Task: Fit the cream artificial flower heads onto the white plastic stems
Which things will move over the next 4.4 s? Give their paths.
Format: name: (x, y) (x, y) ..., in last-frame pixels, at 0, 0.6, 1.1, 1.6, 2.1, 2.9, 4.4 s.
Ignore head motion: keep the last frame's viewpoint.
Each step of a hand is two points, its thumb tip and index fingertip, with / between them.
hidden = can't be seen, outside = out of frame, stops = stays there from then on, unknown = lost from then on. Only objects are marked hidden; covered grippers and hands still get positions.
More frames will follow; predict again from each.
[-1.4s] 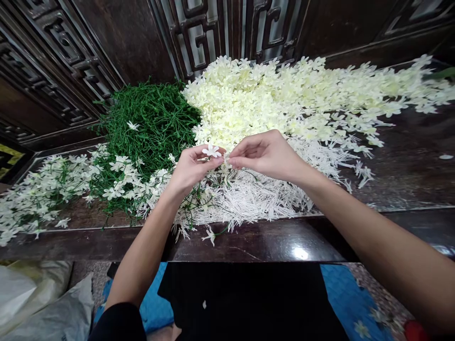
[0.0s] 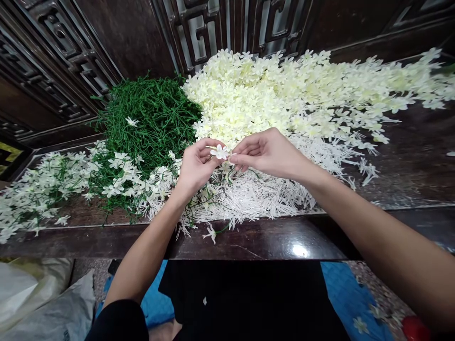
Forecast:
cream flower head: (231, 155) (239, 148) (234, 151) (237, 144) (237, 148) (236, 150) (233, 149)
left hand: (227, 160)/(225, 150) (228, 153)/(215, 137) (237, 161)/(205, 125) (228, 160)/(227, 141) (219, 156)/(225, 155) (212, 160)/(227, 157) (215, 155)/(227, 151)
right hand: (224, 164)/(230, 163) (232, 153)/(238, 153) (227, 159)/(233, 156) (228, 150)/(235, 149) (227, 156)/(235, 156) (233, 155)/(232, 158) (230, 166)/(225, 144)

